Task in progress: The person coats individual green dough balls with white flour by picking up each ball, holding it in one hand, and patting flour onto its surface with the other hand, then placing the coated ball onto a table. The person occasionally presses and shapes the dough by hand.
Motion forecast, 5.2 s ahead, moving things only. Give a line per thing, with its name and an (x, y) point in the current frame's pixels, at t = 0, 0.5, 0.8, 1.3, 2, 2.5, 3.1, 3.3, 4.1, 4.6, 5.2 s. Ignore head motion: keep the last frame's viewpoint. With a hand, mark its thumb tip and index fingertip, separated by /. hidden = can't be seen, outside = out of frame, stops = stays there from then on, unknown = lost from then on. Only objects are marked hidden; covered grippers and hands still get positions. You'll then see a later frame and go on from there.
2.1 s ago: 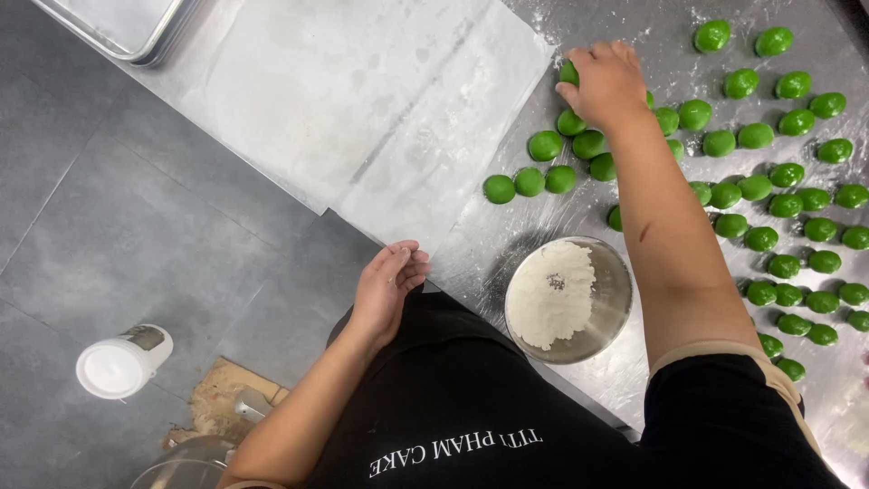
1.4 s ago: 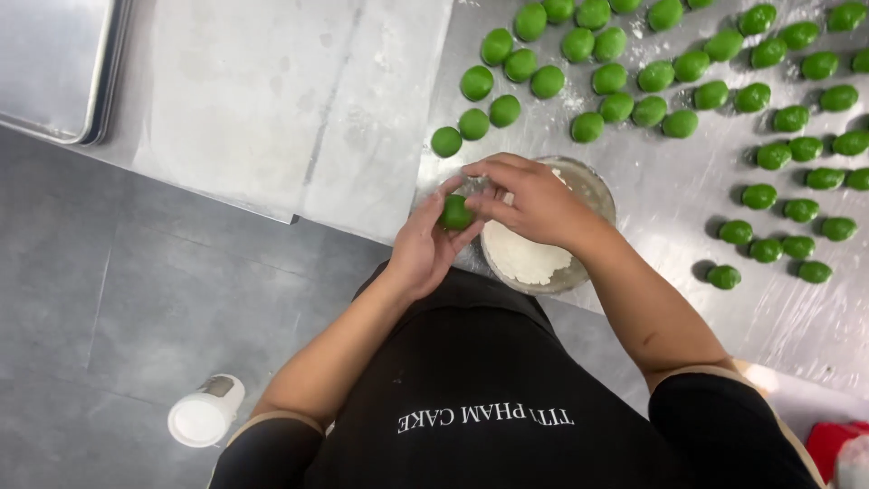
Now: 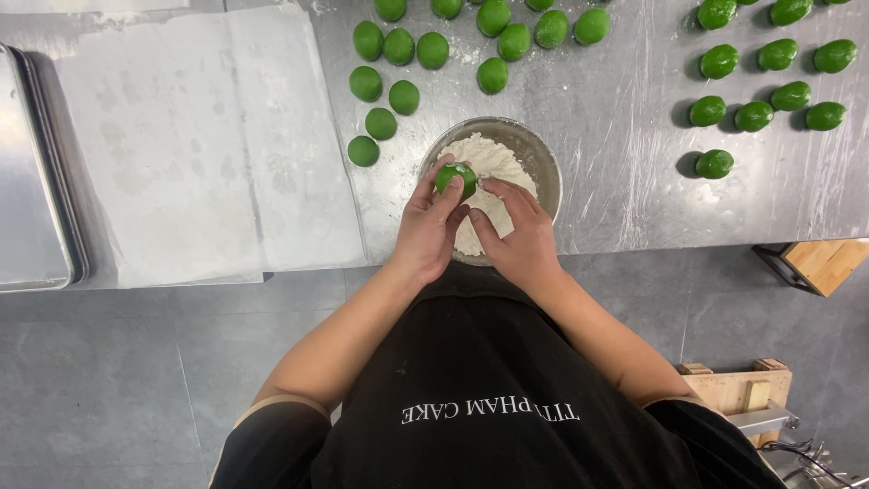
green dough ball: (455, 181) (464, 198) (463, 203) (447, 208) (466, 190) (452, 195) (441, 207) (437, 211) outside outside outside
green dough ball: (706, 111) (706, 111) (706, 111) (706, 111) (706, 111) (706, 111) (706, 111) (706, 111) (706, 111) (706, 111) (618, 188)
left hand: (454, 182)/(450, 158) (446, 175)/(472, 168) (436, 181)/(457, 163) (449, 171)/(473, 162) (448, 170)/(480, 150) (447, 158)/(472, 162) (460, 173)/(501, 160) (435, 164)/(467, 142) (341, 229)/(368, 216) (406, 238)/(406, 226) (466, 213)/(470, 197)
right hand: (476, 214)/(486, 181) (460, 224)/(462, 172) (482, 183)/(465, 173) (460, 191)/(449, 153) (479, 182)/(475, 152) (477, 201)/(473, 205) (451, 204)/(443, 167) (454, 232)/(445, 184) (320, 12)/outside (564, 115)/(573, 99) (590, 210)/(597, 158)

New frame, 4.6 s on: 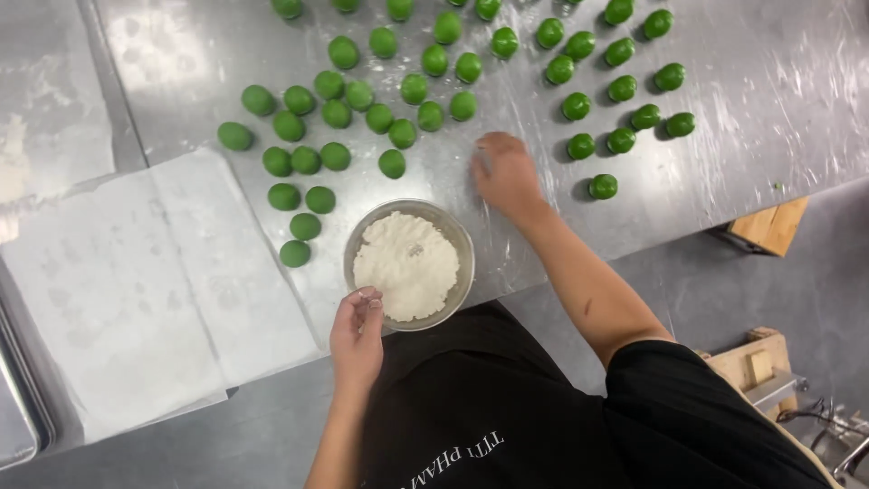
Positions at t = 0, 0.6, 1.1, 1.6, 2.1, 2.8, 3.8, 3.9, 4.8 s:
green dough ball: (580, 145) (535, 208) (396, 309) (392, 298) (416, 274) (366, 277) (399, 250) (391, 253) (385, 277)
left hand: (376, 305)/(374, 294) (420, 266)/(422, 251) (372, 307)/(373, 283) (381, 289)/(371, 273) (386, 263)/(400, 243) (350, 274)/(347, 250) (386, 240)/(373, 221) (379, 241)/(359, 223) (364, 275)/(361, 242)
right hand: (477, 159)/(480, 144) (520, 231)/(511, 187) (434, 309)/(432, 292) (436, 282)/(441, 280) (442, 286)/(413, 257) (413, 302)/(396, 286) (421, 246)/(396, 213) (422, 254)/(397, 221) (439, 275)/(413, 262)

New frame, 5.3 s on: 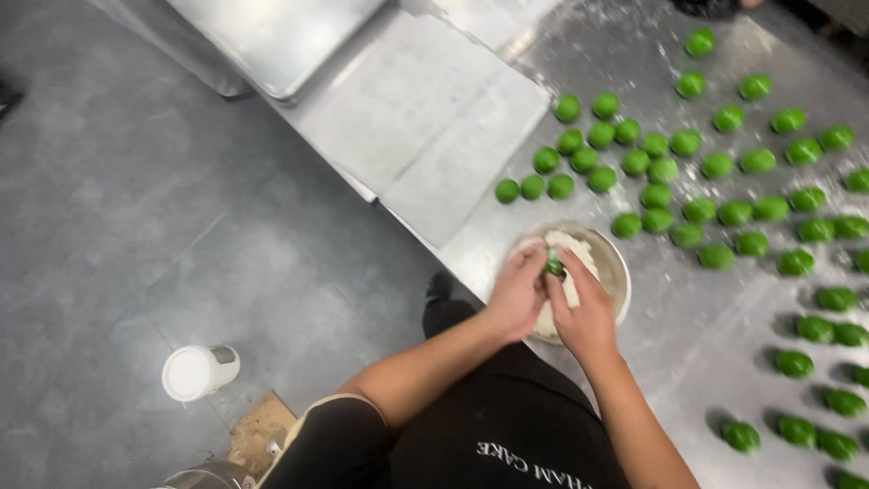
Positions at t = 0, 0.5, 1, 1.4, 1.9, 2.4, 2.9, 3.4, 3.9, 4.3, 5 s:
green dough ball: (554, 264) (538, 254) (545, 266) (552, 276) (539, 286) (558, 280) (564, 281) (589, 294) (548, 294) (562, 293) (548, 303)
left hand: (539, 251)/(552, 246) (534, 239)/(542, 230) (545, 243)/(572, 243) (545, 250)/(573, 251) (539, 246)/(577, 246) (548, 251)/(577, 253) (555, 277)/(564, 266) (543, 284)/(549, 285) (532, 266)/(554, 253) (538, 261)/(561, 250) (547, 263)/(558, 245)
right hand: (549, 279)/(558, 249) (557, 268)/(565, 248) (548, 251)/(549, 221) (557, 266)/(563, 239) (531, 275)/(533, 244) (556, 277)/(562, 246) (581, 278)/(565, 256) (596, 284)/(576, 271) (545, 306)/(550, 268) (549, 299)/(555, 266) (559, 295)/(555, 266)

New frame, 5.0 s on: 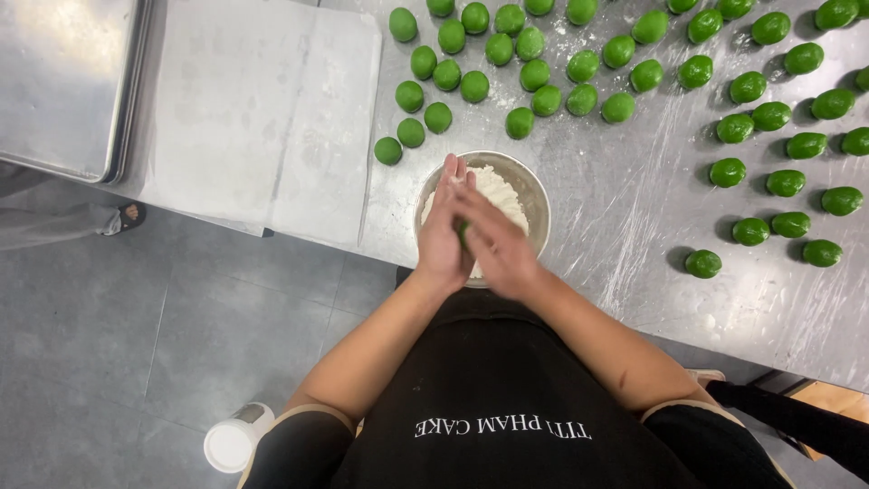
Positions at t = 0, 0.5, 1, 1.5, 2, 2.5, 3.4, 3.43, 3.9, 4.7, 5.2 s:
green dough ball: (464, 234) (431, 170) (428, 127) (436, 38) outside outside outside outside hidden hidden hidden
green dough ball: (702, 264) (702, 264) (702, 264) (702, 264) (702, 264) (702, 264) (542, 208) (500, 205) (383, 200) (434, 200) (431, 199)
left hand: (454, 183)/(463, 153) (424, 144)/(466, 142) (411, 145)/(435, 145) (311, 104)/(364, 118) (309, 153)/(333, 160) (352, 162)/(366, 169) (438, 198)/(453, 197) (429, 196)/(447, 196) (360, 195)/(386, 182) (415, 195)/(433, 175) (417, 187)/(436, 175)
right hand: (474, 218)/(460, 187) (434, 156)/(435, 135) (453, 137)/(447, 126) (318, 126)/(323, 104) outside (497, 164)/(512, 164) (533, 237)/(556, 191) (523, 235)/(542, 193) (423, 271)/(425, 231) (451, 234)/(454, 195) (464, 225)/(467, 205)

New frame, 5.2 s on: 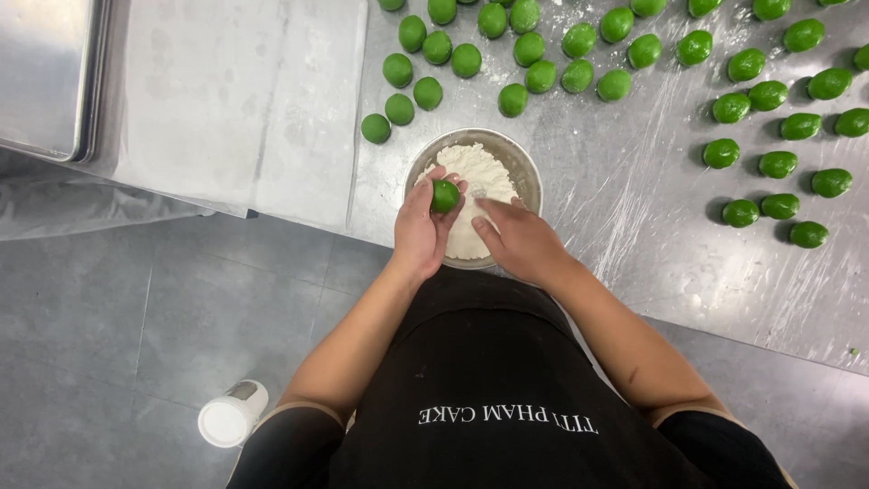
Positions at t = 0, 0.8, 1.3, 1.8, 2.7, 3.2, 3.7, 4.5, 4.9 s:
green dough ball: (443, 196) (454, 192) (454, 186) (437, 169) (476, 191) (466, 198) (461, 202) (448, 204) (507, 199)
left hand: (427, 182)/(446, 170) (440, 172)/(464, 177) (441, 171)/(465, 163) (422, 164)/(443, 163) (466, 191)/(480, 174) (458, 189)/(484, 190) (438, 170)/(473, 169) (445, 171)/(482, 165) (488, 233)/(511, 199)
right hand: (476, 222)/(479, 201) (458, 223)/(458, 191) (452, 204)/(452, 172) (441, 268)/(451, 245) (485, 195)/(489, 182) (456, 198)/(468, 165) (459, 212)/(471, 170) (443, 218)/(443, 177) (521, 169)/(504, 164)

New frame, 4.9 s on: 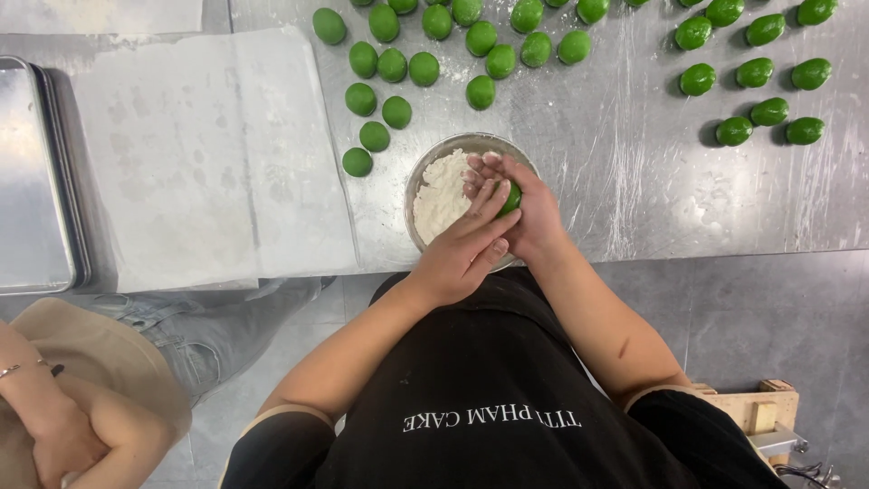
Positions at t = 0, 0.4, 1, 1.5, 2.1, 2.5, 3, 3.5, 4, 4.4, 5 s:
green dough ball: (505, 197) (466, 206) (453, 210) (441, 217) (441, 211) (444, 211) (439, 207) (431, 198) (396, 168) (470, 195) outside
left hand: (499, 240)/(511, 198) (441, 183)/(477, 165) (438, 191)/(475, 178) (415, 178)/(445, 150) (423, 183)/(453, 163) (429, 190)/(452, 169) (430, 183)/(452, 172) (414, 166)/(442, 147) (379, 137)/(402, 124) (452, 180)/(471, 167) (390, 192)/(404, 183)
right hand: (509, 160)/(490, 159) (473, 192)/(466, 159) (445, 215)/(446, 168) (437, 237)/(435, 193) (459, 237)/(462, 235) (465, 218)/(469, 186) (449, 186)/(423, 183) (423, 188)/(403, 153) (409, 195)/(384, 151) (456, 223)/(448, 173) outside

